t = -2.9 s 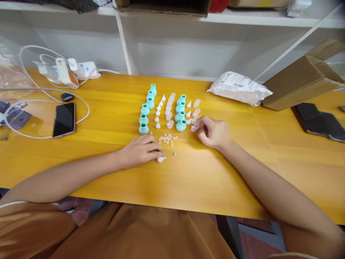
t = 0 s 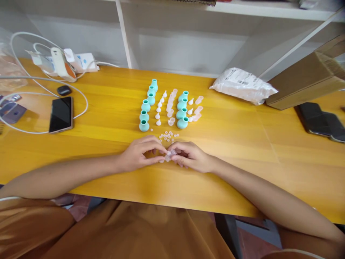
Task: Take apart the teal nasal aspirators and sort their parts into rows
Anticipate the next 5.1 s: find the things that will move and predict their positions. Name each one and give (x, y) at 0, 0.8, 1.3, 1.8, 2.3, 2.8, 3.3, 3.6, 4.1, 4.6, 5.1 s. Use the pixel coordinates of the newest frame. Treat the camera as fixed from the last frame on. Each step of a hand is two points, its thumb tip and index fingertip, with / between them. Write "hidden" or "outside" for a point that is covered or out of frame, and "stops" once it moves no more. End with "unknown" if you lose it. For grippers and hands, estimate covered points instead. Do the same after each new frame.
white pointed nozzle tip: (162, 161) (162, 161) (162, 159) (161, 157) (162, 159) (160, 149) (164, 150) (163, 149) (164, 154) (164, 149) (165, 149)
clear plastic chamber: (170, 155) (170, 155) (178, 152) (176, 150) (176, 150) (176, 149) (174, 147) (174, 148) (176, 147) (173, 148) (172, 150)
left hand: (167, 160)/(168, 156) (165, 157)/(169, 154) (163, 159)/(162, 155) (159, 158)/(166, 155) (161, 159)/(181, 150) (161, 152)/(164, 151) (164, 153)/(159, 150) (164, 152)/(157, 149) (166, 157)/(171, 152) (164, 152)/(162, 148) (164, 151)/(161, 148)
right hand: (171, 159)/(169, 158) (171, 158)/(168, 157) (178, 152)/(175, 151) (177, 151)/(174, 151) (175, 151)/(174, 150) (176, 150)/(173, 149) (175, 152)/(171, 146) (174, 153)/(172, 146) (174, 152)/(173, 147) (174, 153)/(170, 144) (171, 156)/(175, 151)

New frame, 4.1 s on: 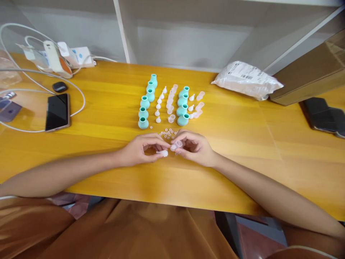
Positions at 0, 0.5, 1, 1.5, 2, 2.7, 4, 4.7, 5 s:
white pointed nozzle tip: (164, 153) (164, 147) (165, 147) (164, 147) (164, 150) (164, 149) (162, 151) (158, 142) (157, 142)
clear plastic chamber: (176, 145) (173, 146) (172, 148) (171, 149) (170, 151) (170, 149) (169, 151) (164, 141) (163, 141)
left hand: (166, 156)/(171, 150) (163, 150)/(161, 146) (163, 150)/(161, 147) (164, 149)/(162, 147) (163, 153)/(160, 150) (164, 151)/(161, 149) (164, 153)/(163, 149) (163, 146)/(157, 142) (162, 145)/(156, 141)
right hand: (174, 151)/(173, 145) (174, 151)/(170, 142) (171, 155)/(175, 150) (170, 157)/(176, 152) (171, 159)/(175, 154) (172, 157)/(176, 152) (171, 158)/(176, 156) (187, 122)/(185, 113) (184, 124)/(184, 122)

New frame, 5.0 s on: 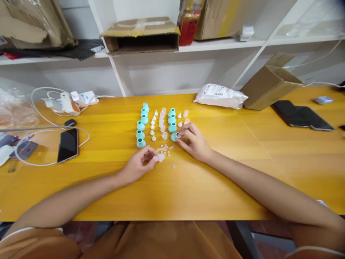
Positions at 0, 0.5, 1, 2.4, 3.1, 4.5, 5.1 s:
teal aspirator bulb: (175, 137) (178, 143) (187, 145) (173, 148) (172, 150) (173, 151) (173, 153)
left hand: (160, 161)/(155, 158) (159, 157)/(154, 156) (157, 156)/(154, 154) (158, 153)/(154, 154) (160, 158)/(153, 158) (161, 161)/(155, 162) (161, 163)/(158, 165)
right hand: (177, 140)/(177, 138) (178, 146)/(182, 137) (185, 131)/(179, 137) (177, 155)/(174, 145) (177, 155)/(171, 146) (176, 152)/(169, 147) (176, 152)/(170, 150)

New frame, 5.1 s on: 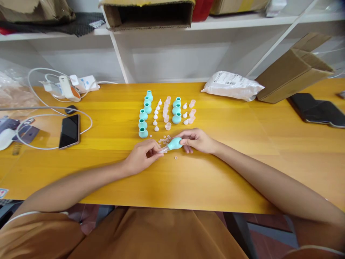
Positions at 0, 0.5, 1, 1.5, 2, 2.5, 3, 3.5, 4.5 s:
teal aspirator bulb: (175, 144) (175, 145) (188, 136) (221, 96) (212, 95) (207, 94) stops
white pointed nozzle tip: (161, 151) (157, 146) (191, 122) hidden hidden hidden hidden hidden hidden
clear plastic chamber: (165, 150) (164, 146) (189, 128) hidden hidden hidden hidden hidden hidden
left hand: (162, 154)/(159, 155) (160, 150)/(156, 145) (159, 151)/(159, 149) (158, 149)/(160, 149) (159, 151)/(160, 154) (160, 153)/(160, 156) (160, 154)/(161, 158) (159, 154)/(161, 159) (154, 147)/(159, 142)
right hand: (179, 143)/(172, 141) (178, 149)/(170, 140) (189, 139)/(182, 134) (209, 99)/(211, 93) unknown

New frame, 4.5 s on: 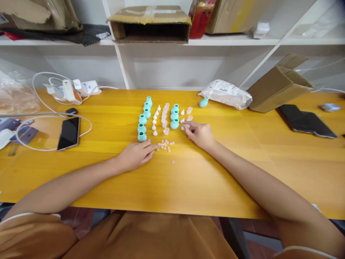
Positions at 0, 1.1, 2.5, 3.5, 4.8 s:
white pointed nozzle tip: (183, 128) (166, 147) (162, 155) (162, 157) (159, 158)
left hand: (152, 151)/(158, 146) (159, 156)/(157, 155) (160, 156)/(158, 156) (161, 157)/(158, 157) (156, 162)/(159, 160)
right hand: (184, 127)/(181, 124) (168, 149)/(169, 147) (165, 155)/(165, 154) (164, 157)/(165, 156) (168, 152)/(167, 153)

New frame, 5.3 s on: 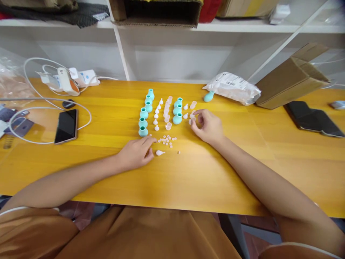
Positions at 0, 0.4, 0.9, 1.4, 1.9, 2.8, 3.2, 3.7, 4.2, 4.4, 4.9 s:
clear plastic chamber: (192, 122) (193, 122) (192, 123) (181, 130) (166, 151) (168, 150) (168, 146) stops
left hand: (150, 149)/(156, 142) (153, 145)/(159, 140) (158, 143)/(157, 141) (155, 145)/(156, 145) (162, 154)/(162, 153) (163, 156)/(165, 152) (158, 150)/(170, 143) (157, 152)/(171, 144) (156, 152)/(170, 144) (156, 153)/(171, 145) (158, 153)/(165, 149)
right hand: (193, 121)/(193, 116) (190, 123)/(191, 121) (189, 124)/(189, 122) (179, 131)/(178, 130) (165, 154)/(164, 150) (165, 155)/(164, 150) (168, 148)/(167, 144) (168, 148)/(168, 144) (168, 148)/(168, 144) (168, 148)/(167, 143) (169, 149)/(170, 146)

